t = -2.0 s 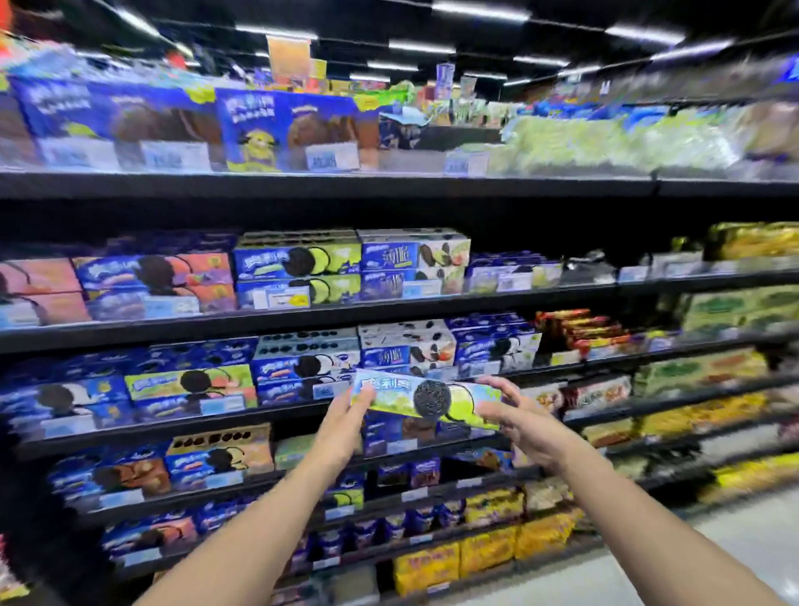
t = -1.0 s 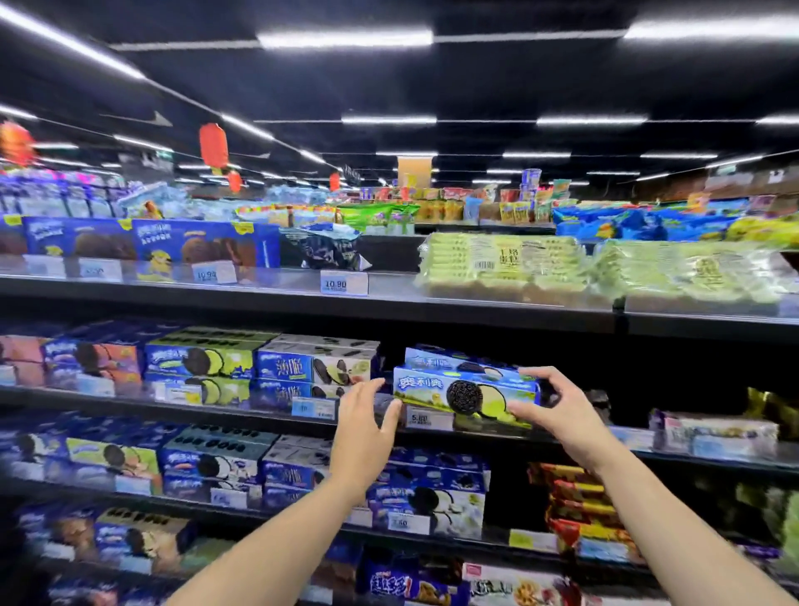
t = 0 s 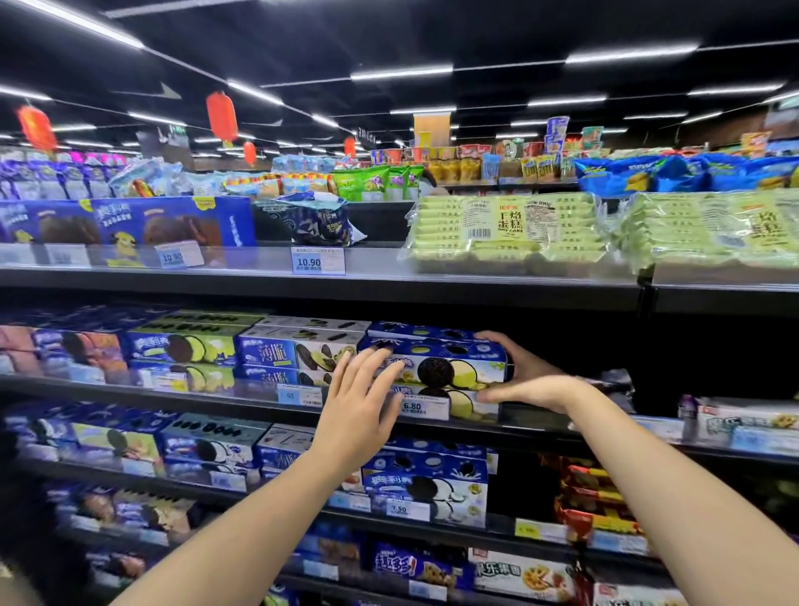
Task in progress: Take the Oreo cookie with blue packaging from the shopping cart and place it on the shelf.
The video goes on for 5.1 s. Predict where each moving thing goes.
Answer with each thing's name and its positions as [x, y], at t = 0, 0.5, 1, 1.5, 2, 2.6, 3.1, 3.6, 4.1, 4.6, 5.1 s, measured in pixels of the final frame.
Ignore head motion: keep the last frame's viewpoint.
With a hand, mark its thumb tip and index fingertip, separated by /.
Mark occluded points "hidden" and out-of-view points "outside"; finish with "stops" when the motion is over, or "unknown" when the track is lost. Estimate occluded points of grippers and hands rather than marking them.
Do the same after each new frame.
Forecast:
left hand: [396, 395]/[397, 362] [393, 394]/[391, 365] [387, 405]/[387, 377] [294, 402]/[298, 376] [246, 414]/[252, 386] [253, 393]/[261, 367] [258, 391]/[260, 371] [253, 394]/[252, 382] [252, 406]/[252, 388] [338, 429]/[349, 405] [379, 420]/[387, 396]
right hand: [477, 400]/[473, 339] [473, 401]/[478, 328] [484, 378]/[493, 375] [421, 388]/[448, 356] [318, 405]/[336, 380] [308, 398]/[327, 385] [313, 397]/[328, 383] [314, 396]/[323, 384] [312, 403]/[319, 390] [460, 385]/[489, 368] [471, 395]/[466, 330]

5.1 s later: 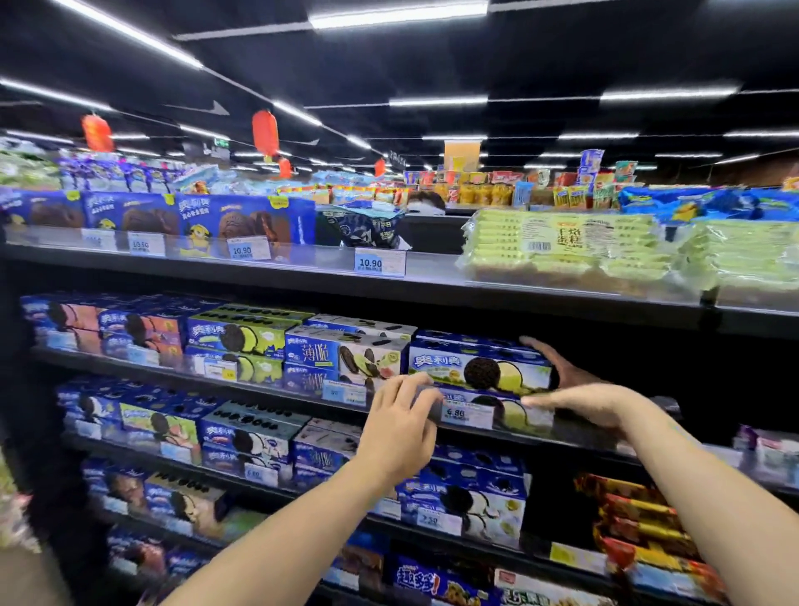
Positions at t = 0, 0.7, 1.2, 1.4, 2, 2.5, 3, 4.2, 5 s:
left hand: [426, 421]/[434, 399] [415, 416]/[415, 387] [422, 418]/[422, 388] [423, 420]/[425, 391] [404, 424]/[410, 397] [261, 422]/[271, 394] [204, 381]/[208, 344] [162, 378]/[171, 342] [126, 387]/[135, 343]
right hand: [519, 405]/[514, 342] [520, 406]/[511, 352] [530, 415]/[536, 352] [548, 427]/[548, 390] [540, 412]/[549, 406] [388, 417]/[406, 398] [234, 347]/[252, 330] [226, 336]/[230, 314] [163, 353]/[165, 327]

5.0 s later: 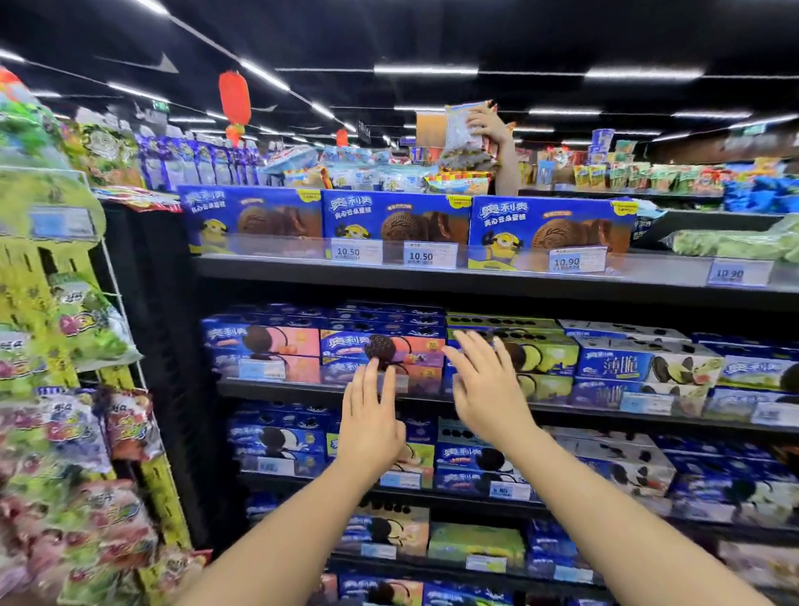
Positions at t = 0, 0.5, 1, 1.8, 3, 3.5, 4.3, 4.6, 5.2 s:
left hand: [394, 421]/[386, 369] [310, 509]/[303, 464] [336, 497]/[340, 456] [414, 525]/[415, 487] [503, 513]/[496, 476] [603, 518]/[585, 477] [705, 537]/[700, 498] [717, 533]/[704, 492] [717, 558]/[706, 516]
right hand: [461, 380]/[450, 351] [372, 498]/[372, 464] [390, 500]/[391, 466] [492, 527]/[501, 491] [582, 532]/[585, 490] [660, 524]/[655, 483] [773, 554]/[756, 518] [787, 546]/[768, 509] [784, 562]/[760, 521]

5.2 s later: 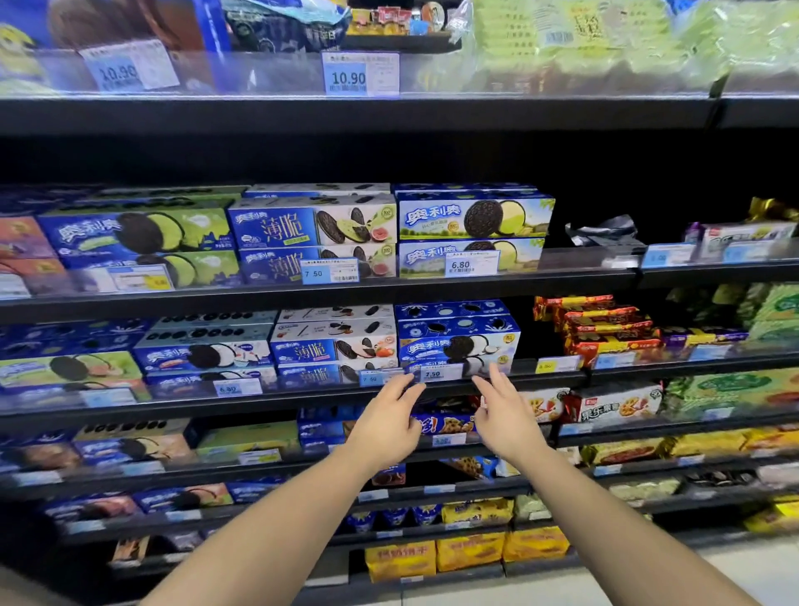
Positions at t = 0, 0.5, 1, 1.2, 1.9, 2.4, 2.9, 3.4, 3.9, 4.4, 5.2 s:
left hand: [414, 414]/[420, 377] [330, 487]/[329, 452] [297, 496]/[293, 461] [244, 516]/[239, 479] [113, 507]/[106, 466] [111, 501]/[102, 462] [70, 508]/[65, 469] [57, 513]/[49, 475] [188, 539]/[200, 512] [257, 507]/[260, 478] [263, 527]/[259, 487]
right hand: [481, 406]/[477, 373] [396, 474]/[397, 440] [345, 492]/[344, 460] [293, 502]/[288, 469] [171, 504]/[175, 462] [164, 500]/[172, 460] [110, 524]/[114, 484] [107, 534]/[104, 498] [250, 542]/[261, 511] [297, 523]/[303, 513] [298, 521]/[303, 502]

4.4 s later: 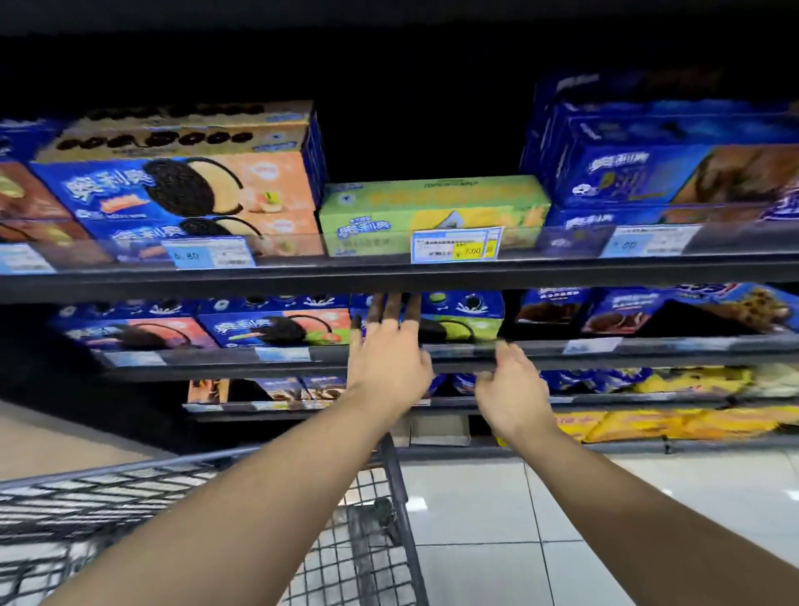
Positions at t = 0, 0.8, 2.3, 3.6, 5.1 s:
left hand: [418, 347]/[411, 304] [431, 380]/[415, 316] unknown
right hand: [486, 377]/[488, 363] [493, 375]/[492, 347] unknown

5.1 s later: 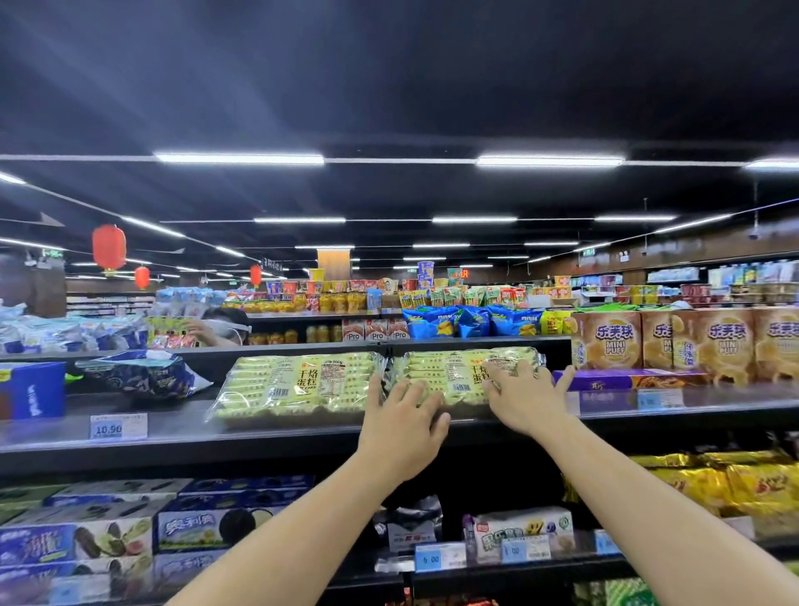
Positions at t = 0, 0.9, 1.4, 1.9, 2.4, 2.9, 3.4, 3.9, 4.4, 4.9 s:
left hand: [448, 411]/[440, 389] [621, 424]/[597, 398] [681, 513]/[648, 485] [647, 503]/[616, 500] [643, 509]/[605, 485] [628, 484]/[592, 481] [603, 452]/[599, 448] [608, 455]/[589, 450] [757, 494]/[731, 474] [785, 487]/[760, 468]
right hand: [486, 378]/[488, 359] [666, 414]/[655, 390] [772, 507]/[746, 485] [745, 533]/[722, 511] [745, 520]/[716, 493] [739, 502]/[718, 483] [691, 491]/[668, 454] [687, 490]/[662, 456] outside outside

